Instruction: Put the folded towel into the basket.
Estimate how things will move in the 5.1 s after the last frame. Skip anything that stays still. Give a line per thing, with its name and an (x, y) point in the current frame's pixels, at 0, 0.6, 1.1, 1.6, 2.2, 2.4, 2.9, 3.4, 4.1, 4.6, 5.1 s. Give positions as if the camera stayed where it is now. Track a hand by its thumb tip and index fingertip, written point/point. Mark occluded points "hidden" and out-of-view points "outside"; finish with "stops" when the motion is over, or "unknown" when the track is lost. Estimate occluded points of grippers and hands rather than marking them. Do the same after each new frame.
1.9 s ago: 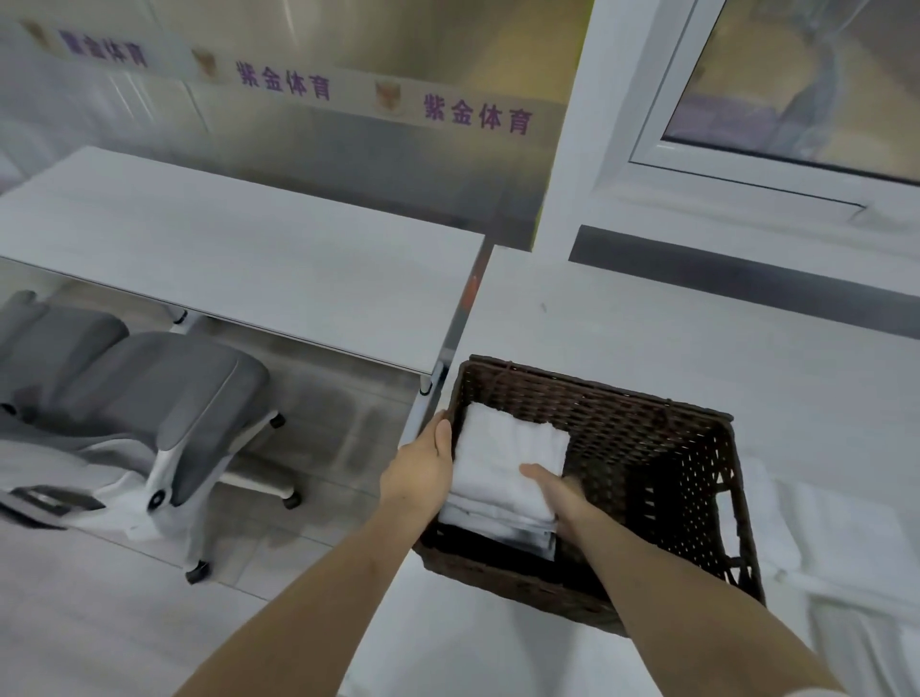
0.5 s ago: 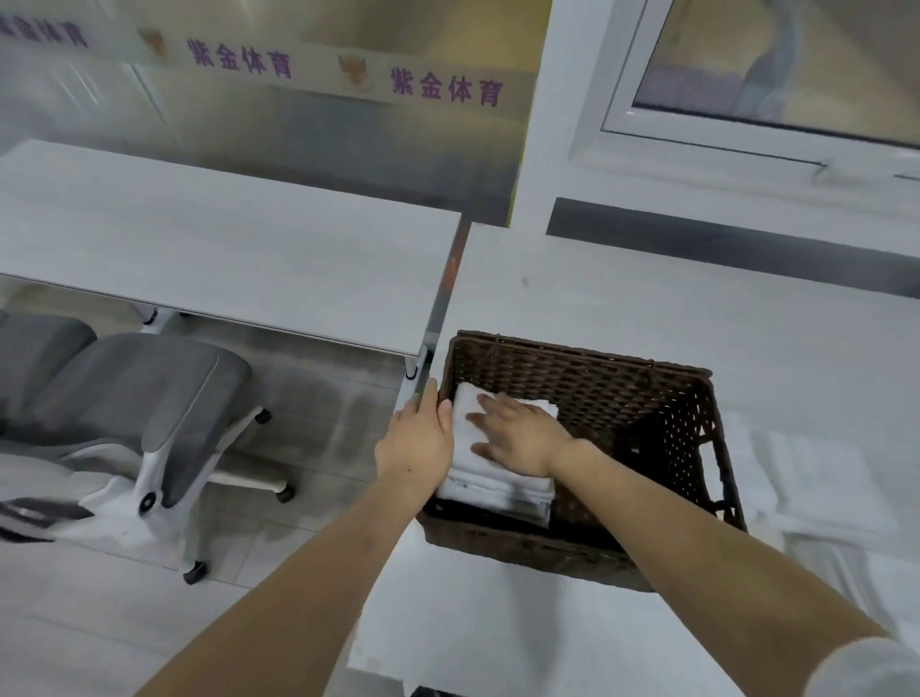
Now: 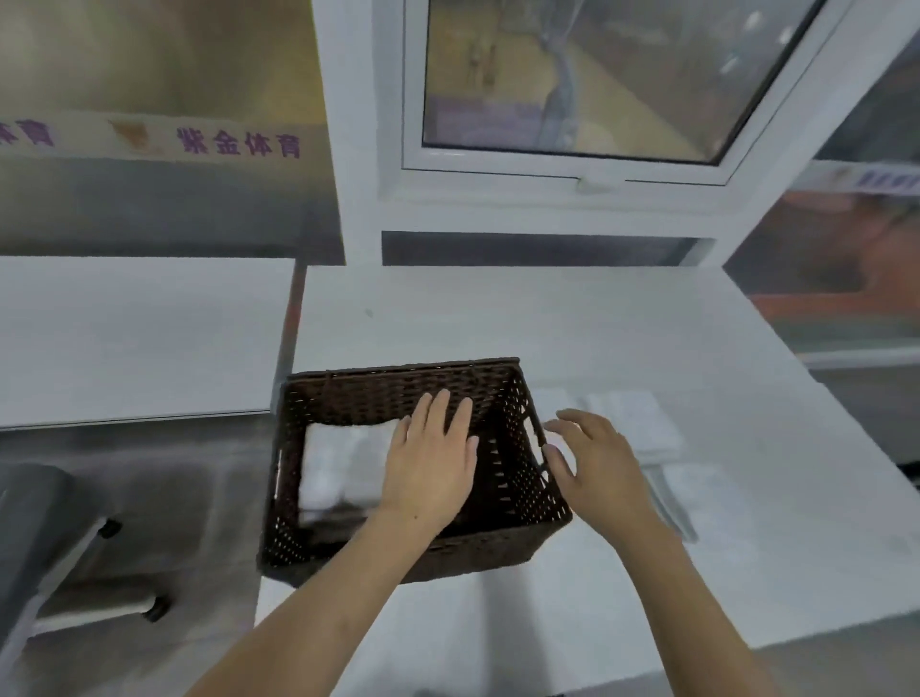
stack of folded white towels: (555, 410) (555, 410) (555, 410) (547, 424) (579, 362) (607, 340) (601, 324) (479, 378) (448, 449) (451, 459) (458, 459)
left hand: (471, 437)/(461, 401) (591, 438)/(578, 412) (576, 453)/(559, 451) (554, 441)/(554, 460) (589, 372)/(567, 384) (617, 341)/(576, 355) (581, 310)/(565, 307) (443, 350)/(459, 363) (354, 487)/(361, 462) (364, 495)/(362, 461) (387, 475)/(372, 446)
right hand: (552, 448)/(550, 429) (616, 410)/(604, 401) (542, 392)/(533, 381) (528, 404)/(524, 397) (569, 340)/(569, 352) (603, 316)/(597, 329) (621, 312)/(589, 323) (510, 367)/(506, 369) (469, 435)/(492, 412) (473, 450)/(484, 430) (451, 460)/(467, 414)

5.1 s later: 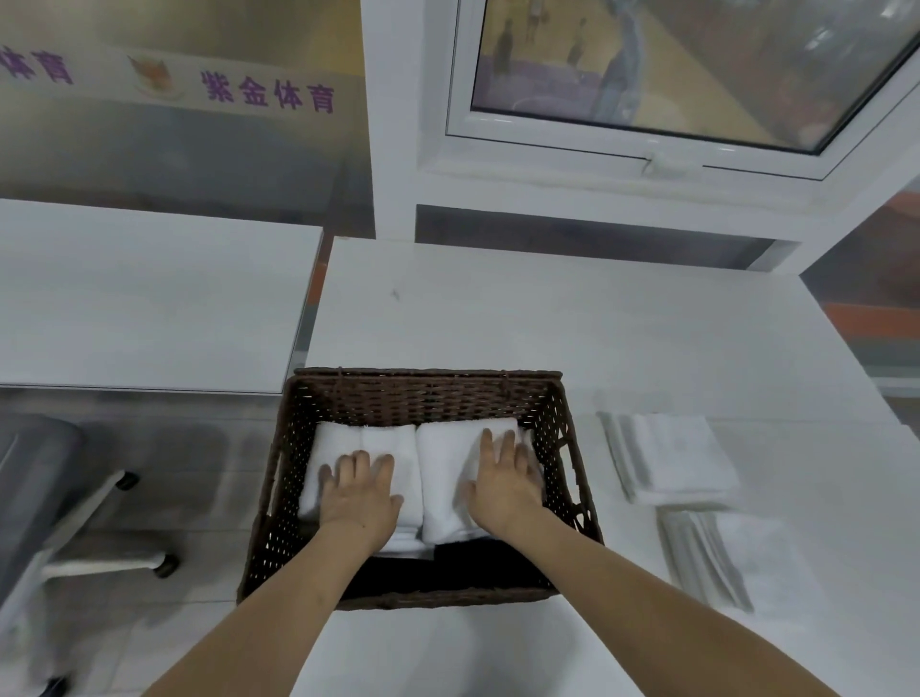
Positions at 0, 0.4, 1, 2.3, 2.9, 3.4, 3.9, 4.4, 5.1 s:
stack of folded white towels: (670, 457) (670, 457) (670, 457) (670, 457) (670, 457) (670, 457) (678, 449) (719, 389) (483, 458)
left hand: (397, 490)/(383, 453) (407, 494)/(394, 453) (408, 497)/(394, 455) (425, 465)/(417, 443) (701, 446)/(682, 429) (669, 439)/(635, 421) (670, 433)/(649, 443) (741, 368)/(687, 359) (449, 447)/(448, 446)
right hand: (470, 481)/(493, 429) (470, 483)/(498, 441) (443, 490)/(440, 453) (503, 478)/(499, 444) (765, 466)/(760, 450) (714, 444)/(712, 428) (699, 444)/(697, 444) (735, 399)/(725, 390) (522, 449)/(547, 418)

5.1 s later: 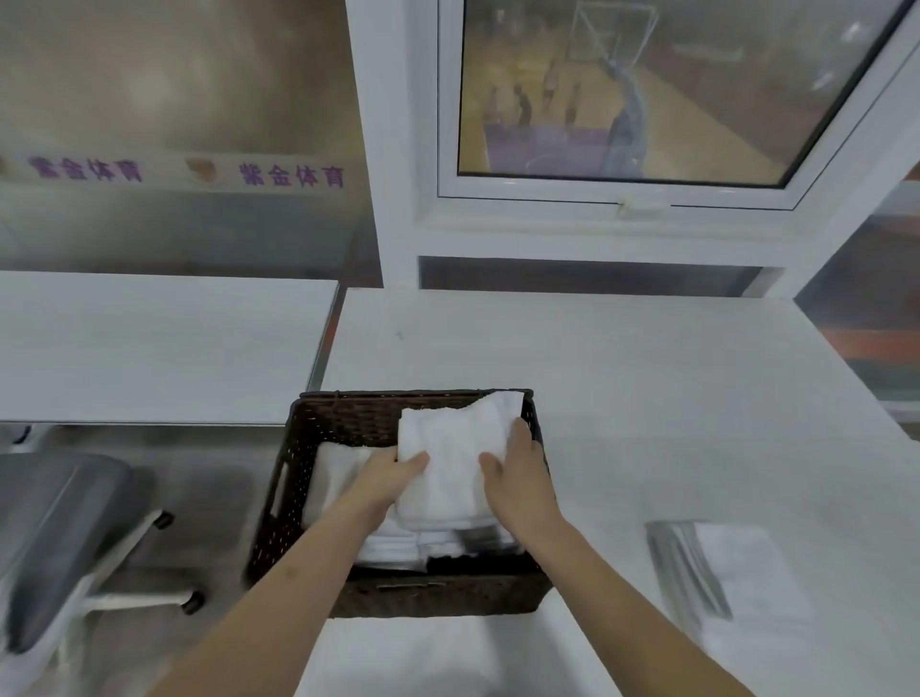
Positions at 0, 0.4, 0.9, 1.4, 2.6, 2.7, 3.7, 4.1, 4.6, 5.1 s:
stack of folded white towels: (456, 463) (453, 472) (465, 479) (477, 497) stops
stack of folded white towels: (730, 578) (730, 578) (730, 578) (730, 578) (730, 578) (730, 578) (730, 578) (731, 566) (746, 514) (563, 431)
left hand: (427, 455)/(429, 456) (429, 471)/(426, 480) (440, 467)/(431, 476) (390, 480)/(384, 451) (410, 465)/(400, 447) (434, 454)/(424, 432) (720, 557)/(647, 562) (729, 557)/(683, 582) (777, 497)/(742, 511) (554, 421)/(545, 426)
right hand: (487, 452)/(513, 426) (481, 465)/(501, 427) (455, 472)/(458, 438) (427, 479)/(426, 443) (471, 471)/(474, 451) (517, 471)/(515, 455) (779, 568)/(787, 552) (774, 564)/(768, 589) (806, 511)/(764, 522) (633, 422)/(614, 411)

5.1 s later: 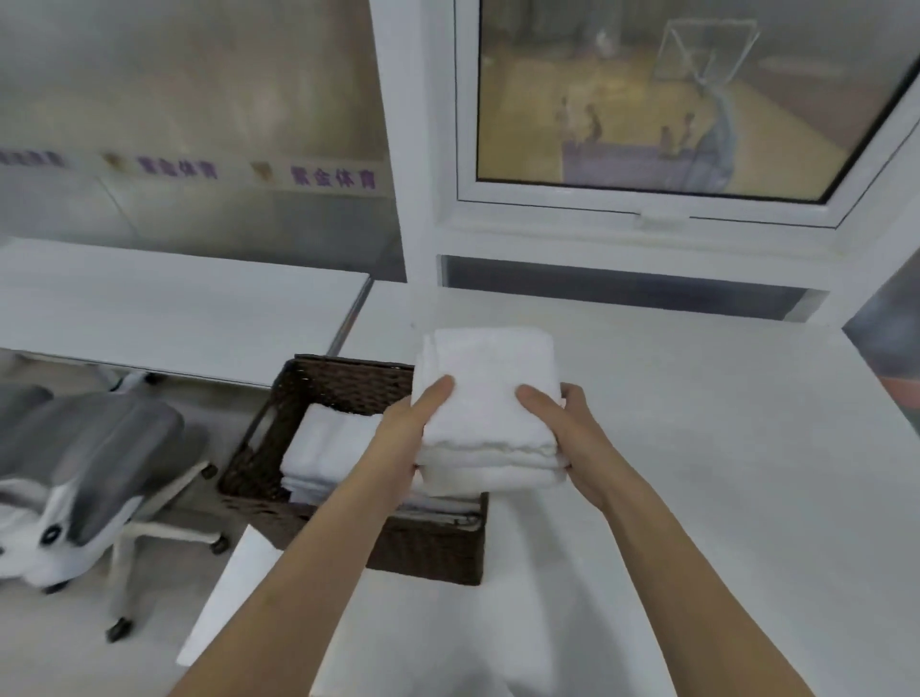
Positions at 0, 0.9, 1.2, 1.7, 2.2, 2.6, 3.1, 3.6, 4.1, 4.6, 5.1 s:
stack of folded white towels: (489, 402) (336, 423) (337, 428) (338, 443) stops
small folded white towel: hidden (317, 395) (313, 402) (310, 406) (310, 406) (324, 404) (407, 423) (430, 419) (430, 441) stops
left hand: (453, 379)/(461, 390) (252, 396)/(266, 398) (260, 410)/(261, 391) (257, 412)/(260, 382) (256, 412)/(255, 387) (253, 422)/(256, 387) (336, 428)/(343, 401) (344, 439)/(346, 410) (347, 443)/(348, 413) (356, 448)/(354, 416) (338, 401)/(351, 390)
right hand: (524, 388)/(538, 389) (334, 404)/(376, 415) (334, 410)/(375, 396) (312, 425)/(325, 398) (314, 426)/(329, 410) (332, 432)/(326, 403) (445, 464)/(395, 417) (459, 475)/(427, 418) (389, 430)/(404, 413) (397, 448)/(402, 420) (394, 404)/(394, 399)

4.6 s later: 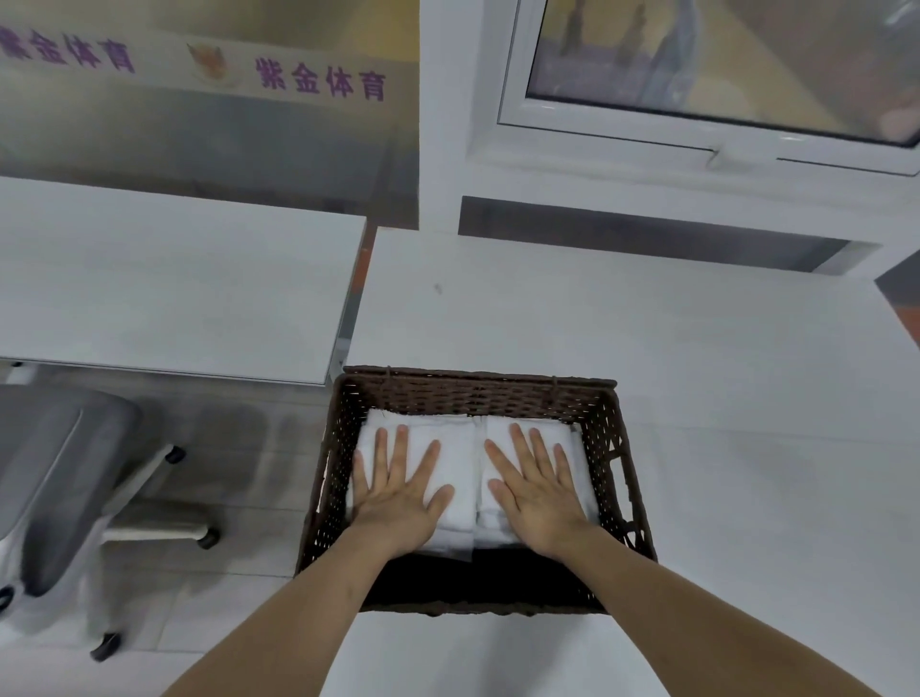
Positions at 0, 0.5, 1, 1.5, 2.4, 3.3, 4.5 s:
brown wicker basket with hinged lid: (477, 489) (477, 489) (477, 489) (477, 462) (519, 494) (520, 657) (499, 616)
left hand: (447, 484)/(431, 438) (436, 441)/(442, 418) (370, 353)/(366, 377) (380, 355)/(357, 344) (326, 216)/(328, 225) (346, 606)/(309, 536) (354, 616)/(333, 571)
right hand: (497, 478)/(492, 439) (517, 443)/(509, 431) (589, 379)/(585, 380) (577, 369)/(587, 359) (704, 269)/(679, 276) (667, 650)/(678, 565) (631, 628)/(657, 550)

